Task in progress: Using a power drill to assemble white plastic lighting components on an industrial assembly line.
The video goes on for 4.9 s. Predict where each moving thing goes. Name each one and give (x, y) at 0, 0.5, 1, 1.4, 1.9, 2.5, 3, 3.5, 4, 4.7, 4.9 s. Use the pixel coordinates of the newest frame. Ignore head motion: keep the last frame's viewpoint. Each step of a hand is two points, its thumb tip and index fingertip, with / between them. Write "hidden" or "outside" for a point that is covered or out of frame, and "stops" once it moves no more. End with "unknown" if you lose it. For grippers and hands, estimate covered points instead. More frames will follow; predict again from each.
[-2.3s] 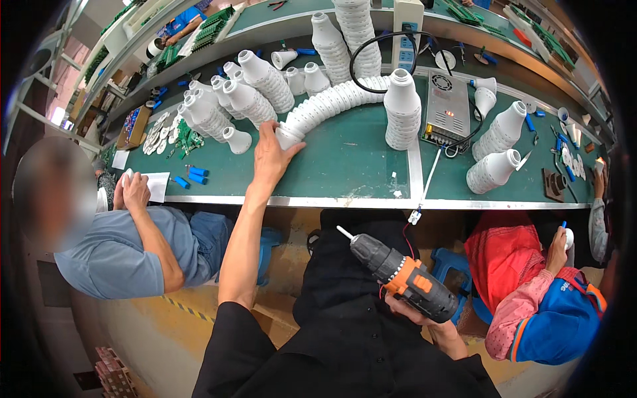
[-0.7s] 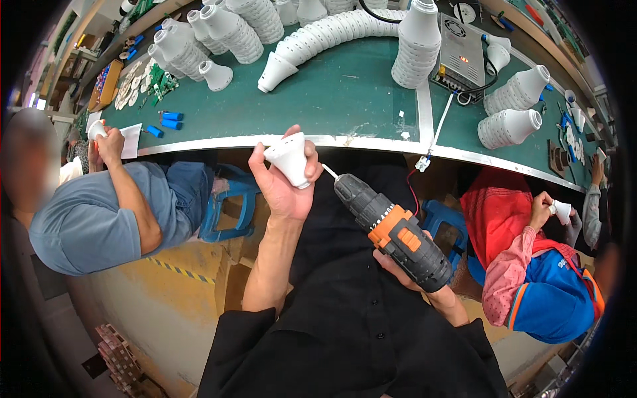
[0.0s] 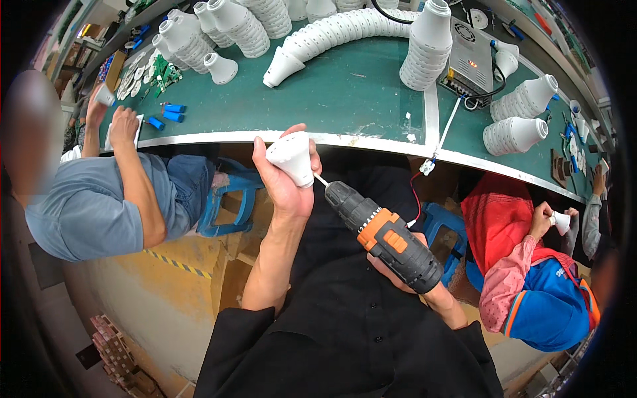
left hand: (259, 139)/(306, 125) (268, 139)/(316, 129) stops

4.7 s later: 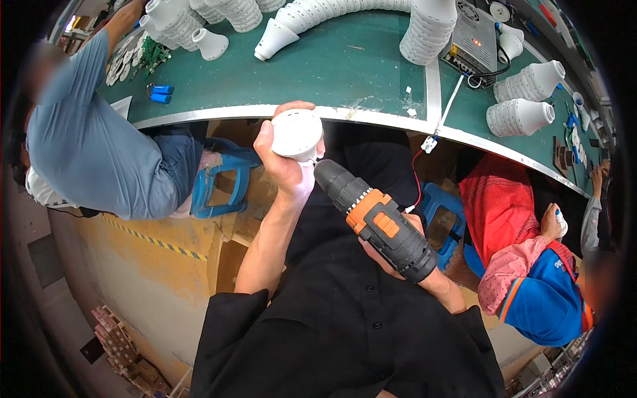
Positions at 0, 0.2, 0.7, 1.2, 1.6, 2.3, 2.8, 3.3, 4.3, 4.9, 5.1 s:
orange and black cordless drill: (374, 217) (372, 215) (373, 214) (370, 214) (371, 215) (381, 226) (380, 220) (376, 218) (387, 219) (385, 210) (384, 206)
white plastic bulb housing: (297, 136) (296, 136) (302, 139) (296, 134) (294, 132) (278, 122) (276, 116) outside hidden hidden hidden
white plastic bulb housing: (274, 39) (274, 39) (274, 39) (274, 39) (274, 39) (274, 39) (274, 39) (274, 39) (274, 39) (275, 44) (266, 55)
left hand: (262, 122)/(309, 106) (263, 122)/(311, 107) (268, 124)/(316, 110) (263, 120)/(310, 106) (260, 117)/(307, 102) (252, 104)/(294, 91) (258, 100)/(286, 81) (409, 39)/outside (529, 14)/outside (287, 51)/(267, 21) (276, 64)/(257, 32)
right hand: (366, 249)/(363, 232) (365, 248)/(363, 230) (363, 245)/(362, 230) (363, 246)/(362, 230) (364, 245)/(363, 230) (372, 249)/(374, 238) (381, 248)/(384, 230) (381, 245)/(386, 228) (385, 254)/(387, 233) (377, 236)/(382, 221) (376, 234)/(381, 220)

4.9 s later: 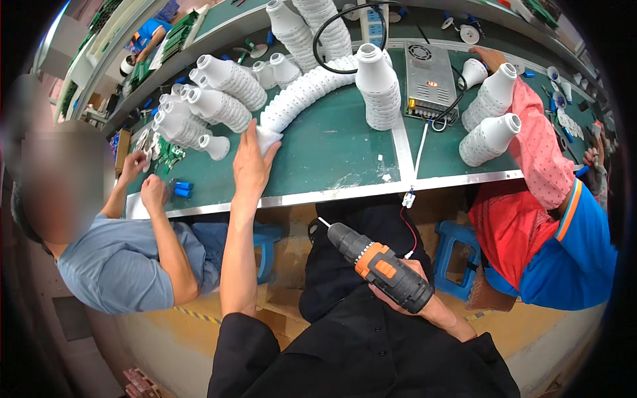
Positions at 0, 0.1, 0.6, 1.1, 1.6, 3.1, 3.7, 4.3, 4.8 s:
orange and black cordless drill: (378, 265) (377, 262) (390, 259) (390, 266) (374, 275) stops
white plastic bulb housing: (267, 140) (262, 152) (293, 231) (294, 241) (286, 231) (288, 226) stops
left hand: (279, 143)/(256, 120) (272, 157)/(250, 132) (287, 218)/(290, 194) (265, 219)/(301, 214) (254, 222)/(289, 204) (264, 223)/(287, 203) unknown
right hand: (376, 287)/(376, 275) (375, 286)/(375, 274) (382, 281)/(380, 275) (382, 286)/(376, 280) (371, 301)/(364, 289) stops

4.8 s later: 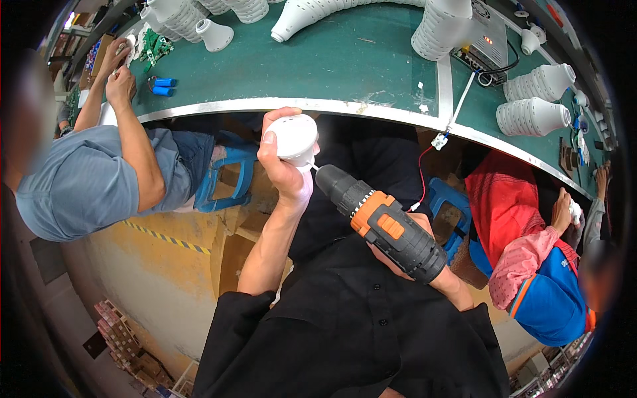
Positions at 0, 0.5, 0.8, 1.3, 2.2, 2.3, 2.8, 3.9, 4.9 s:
white plastic bulb housing: (294, 141) (298, 140) (297, 140) (300, 139) (303, 138) (300, 138) (295, 135) (299, 139) (290, 128)

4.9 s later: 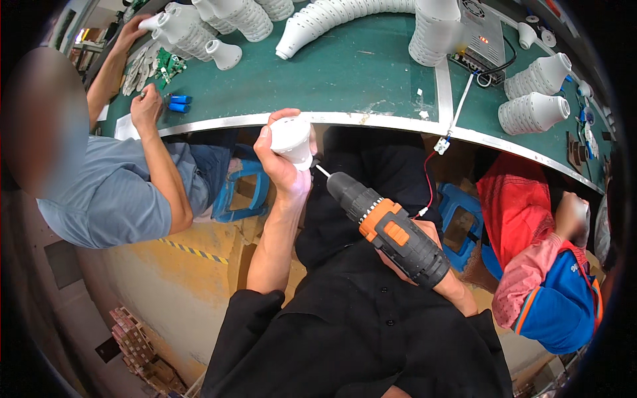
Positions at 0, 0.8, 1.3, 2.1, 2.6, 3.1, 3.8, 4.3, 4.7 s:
orange and black cordless drill: (385, 225) (392, 222) (395, 220) (399, 217) (388, 229) (384, 227) stops
white plastic bulb housing: (292, 141) (358, 97) (396, 75) stops
white plastic bulb housing: (291, 40) (291, 40) (291, 32) (270, 135) (289, 165) (294, 158) stops
left hand: (261, 130)/(298, 111) (421, 94)/(395, 66) (307, 33)/(276, 13) (286, 127)/(275, 107) (258, 153)/(293, 134) (266, 147)/(300, 128) stops
right hand: (383, 250)/(383, 238) (392, 253)/(394, 232) (393, 251)/(395, 234) (392, 246)/(394, 232) (381, 259)/(377, 245) (380, 258)/(375, 244) stops

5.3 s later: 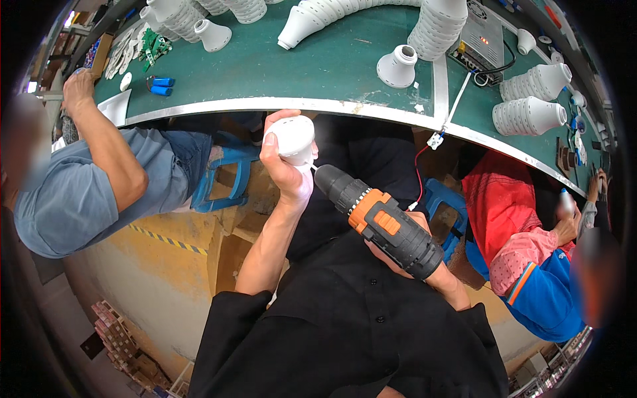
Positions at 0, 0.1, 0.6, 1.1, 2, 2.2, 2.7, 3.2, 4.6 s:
white plastic bulb housing: (293, 141) (292, 140) (293, 141) (296, 143) (298, 143) (295, 142) (293, 140) (292, 140) (272, 119)
left hand: (266, 134)/(296, 112) (265, 134)/(296, 112) (265, 135)/(296, 114) (268, 136)/(299, 115) (270, 133)/(302, 115) (268, 133)/(300, 114) (265, 131)/(298, 112) (266, 131)/(296, 111) (238, 104)/(282, 87)

